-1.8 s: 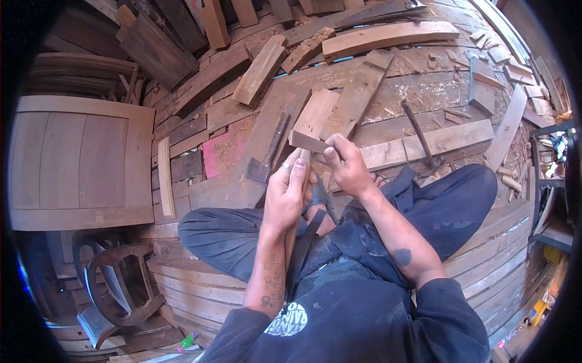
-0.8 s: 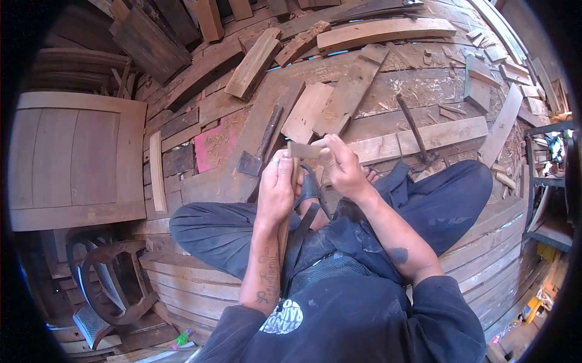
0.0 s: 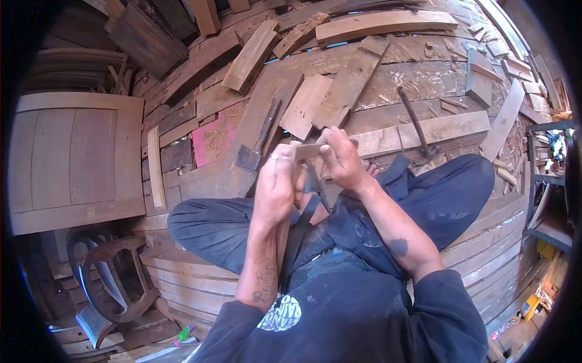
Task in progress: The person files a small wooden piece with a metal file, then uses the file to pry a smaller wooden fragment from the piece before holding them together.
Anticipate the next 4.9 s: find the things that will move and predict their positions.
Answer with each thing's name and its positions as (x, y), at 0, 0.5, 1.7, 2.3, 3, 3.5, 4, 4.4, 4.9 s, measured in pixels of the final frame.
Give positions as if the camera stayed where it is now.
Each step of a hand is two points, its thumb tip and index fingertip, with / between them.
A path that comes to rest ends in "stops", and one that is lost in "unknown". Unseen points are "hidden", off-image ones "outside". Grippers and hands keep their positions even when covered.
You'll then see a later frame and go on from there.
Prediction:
long narrow wooden stick: (284, 231) (283, 225) (284, 224) (283, 222) (278, 210) (287, 216) (288, 216) (270, 206) (272, 225)
flat metal file with red and black handle: (314, 151) (308, 144) (308, 141) (311, 138) (313, 139) (303, 147) (310, 150) (331, 121) (300, 148)
left hand: (284, 148)/(304, 159) (285, 153)/(291, 147) (295, 150)/(301, 146) (291, 149)/(297, 145) (272, 147)/(283, 139) (291, 156)/(299, 149) (294, 154)/(303, 150) (265, 148)/(277, 138) (270, 154)/(280, 152)
right hand: (317, 148)/(322, 149) (319, 140)/(317, 144) (313, 141)/(321, 141) (316, 137)/(324, 138) (318, 137)/(319, 143) (307, 146)/(309, 147) (314, 148)/(312, 146) (332, 129)/(311, 131) (310, 149)/(304, 159)

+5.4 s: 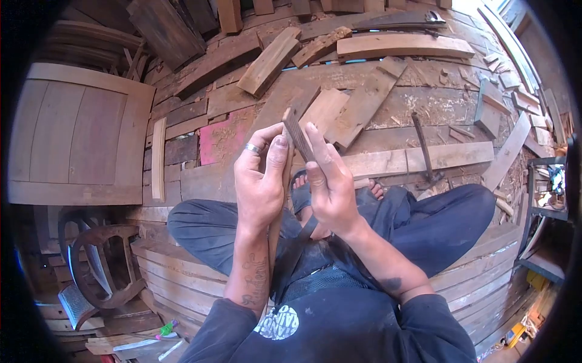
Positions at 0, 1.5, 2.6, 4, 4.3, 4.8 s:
long narrow wooden stick: (276, 227) (275, 244) (286, 228) (279, 253) (285, 251) (291, 257)
flat metal file with red and black handle: (304, 148) (312, 147) (325, 145) (305, 160) (317, 159) (310, 168)
left hand: (281, 139)/(288, 129) (292, 132)/(299, 135) (298, 120)/(312, 124) (285, 173)/(298, 169) (291, 172)/(305, 172) (303, 182)/(313, 183)
right hand: (309, 164)/(311, 126) (313, 181)/(324, 127) (323, 178)/(324, 127) (324, 174)/(312, 153) (330, 174)/(325, 151) (325, 180)/(317, 159)

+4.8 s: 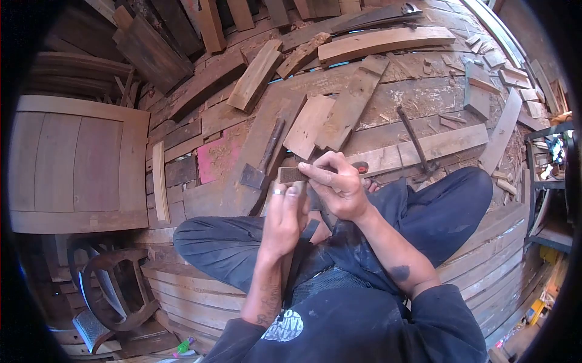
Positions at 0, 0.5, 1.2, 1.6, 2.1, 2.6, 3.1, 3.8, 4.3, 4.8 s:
flat metal file with red and black handle: (296, 174) (308, 180) (315, 174) (308, 190) (316, 186) (318, 180) (316, 184) (312, 187) (315, 183) (320, 180)
left hand: (291, 188)/(303, 188) (306, 190)/(305, 182) (305, 186)/(310, 188) (309, 190)/(314, 190) (307, 192)/(319, 196) (295, 183)/(313, 198) (294, 186)/(313, 199) (300, 188)/(312, 200) (300, 183)/(313, 197) (294, 184)/(313, 198)
right hand: (313, 184)/(302, 164) (318, 185)/(303, 156) (320, 174)/(308, 155) (312, 189)/(301, 162) (323, 183)/(308, 157) (319, 179)/(311, 162) (319, 183)/(306, 160) (315, 186)/(301, 154) (320, 182)/(311, 149) (325, 180)/(309, 150)

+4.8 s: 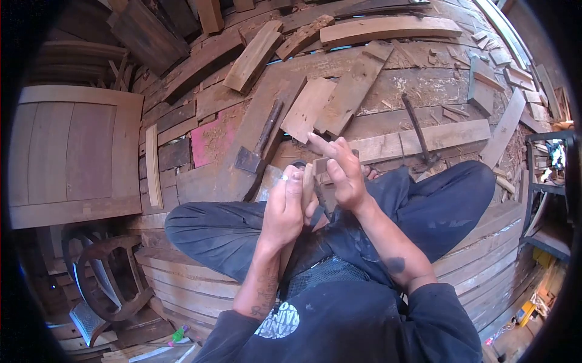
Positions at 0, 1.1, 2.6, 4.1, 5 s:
long narrow wooden stick: (288, 250) (298, 239) (308, 225) (295, 251) (300, 216)
flat metal file with red and black handle: (322, 166) (326, 173) (336, 179) (331, 171) (338, 169)
left hand: (293, 170)/(313, 185) (300, 171)/(303, 181) (308, 176)/(311, 187) (307, 172)/(319, 184) (293, 173)/(307, 179)
right hand: (327, 167)/(311, 133) (333, 175)/(309, 139) (340, 174)/(311, 148) (335, 170)/(315, 139) (340, 169)/(321, 139)

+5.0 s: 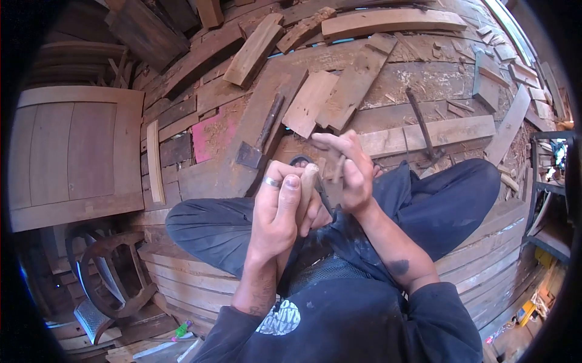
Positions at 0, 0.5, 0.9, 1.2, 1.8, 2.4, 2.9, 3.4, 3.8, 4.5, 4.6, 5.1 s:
long narrow wooden stick: (299, 218) (293, 254) (293, 256) (292, 254) (300, 252) (300, 253) (302, 248) (316, 224) (319, 230) (319, 226) (320, 229) (321, 219)
flat metal file with red and black handle: (339, 168) (325, 184) (330, 173) (329, 170) (333, 178) (333, 191) (339, 183) (344, 178) (346, 199) (347, 199) (350, 206) (350, 198)
left hand: (291, 173)/(307, 179) (311, 178)/(318, 183) (305, 176)/(311, 182) (307, 170)/(313, 178) (308, 175)/(316, 185) (310, 173)/(321, 186) (312, 176)/(320, 191) (311, 181)/(324, 183) (312, 189)/(325, 191) (316, 188)/(325, 186) (316, 191)/(325, 190) (317, 177)/(328, 180)
right hand: (341, 167)/(321, 137) (331, 183)/(313, 139) (337, 171)/(317, 139) (337, 173)/(316, 138) (338, 175)/(316, 134) (336, 183)/(316, 142) (338, 186)/(320, 130) (336, 196)/(331, 157) (340, 201)/(325, 140) (357, 232)/(346, 118) (359, 218)/(349, 109) (351, 189)/(340, 112)

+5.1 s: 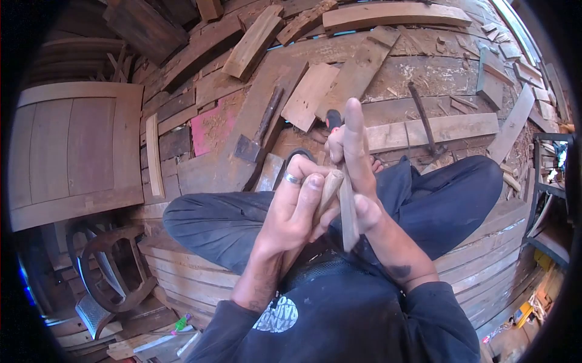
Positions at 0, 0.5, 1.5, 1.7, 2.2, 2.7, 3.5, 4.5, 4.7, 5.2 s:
long narrow wooden stick: (316, 219) (309, 223) (305, 218) (299, 223) (289, 218) (292, 223) (290, 254) (289, 252) stops
flat metal file with red and black handle: (346, 198) (346, 198) (338, 185) (335, 156) (317, 176) (318, 170) (324, 175) (326, 189) (330, 194) (329, 185)
left hand: (312, 175)/(324, 179) (310, 178)/(326, 180) (302, 175)/(319, 179) (295, 180)/(313, 179) (286, 163)/(307, 162) (289, 171)/(296, 178) (306, 177)/(309, 176) (311, 176)/(312, 175) (314, 172)/(314, 172) (313, 168)/(314, 169)
right hand: (347, 188)/(337, 107) (346, 194)/(341, 102) (346, 184)/(335, 96) (339, 159)/(339, 94) (321, 186)/(316, 109) (318, 181)/(312, 106) (325, 180)/(317, 107) (325, 198)/(319, 109) (326, 200)/(317, 112) (327, 193)/(314, 111)

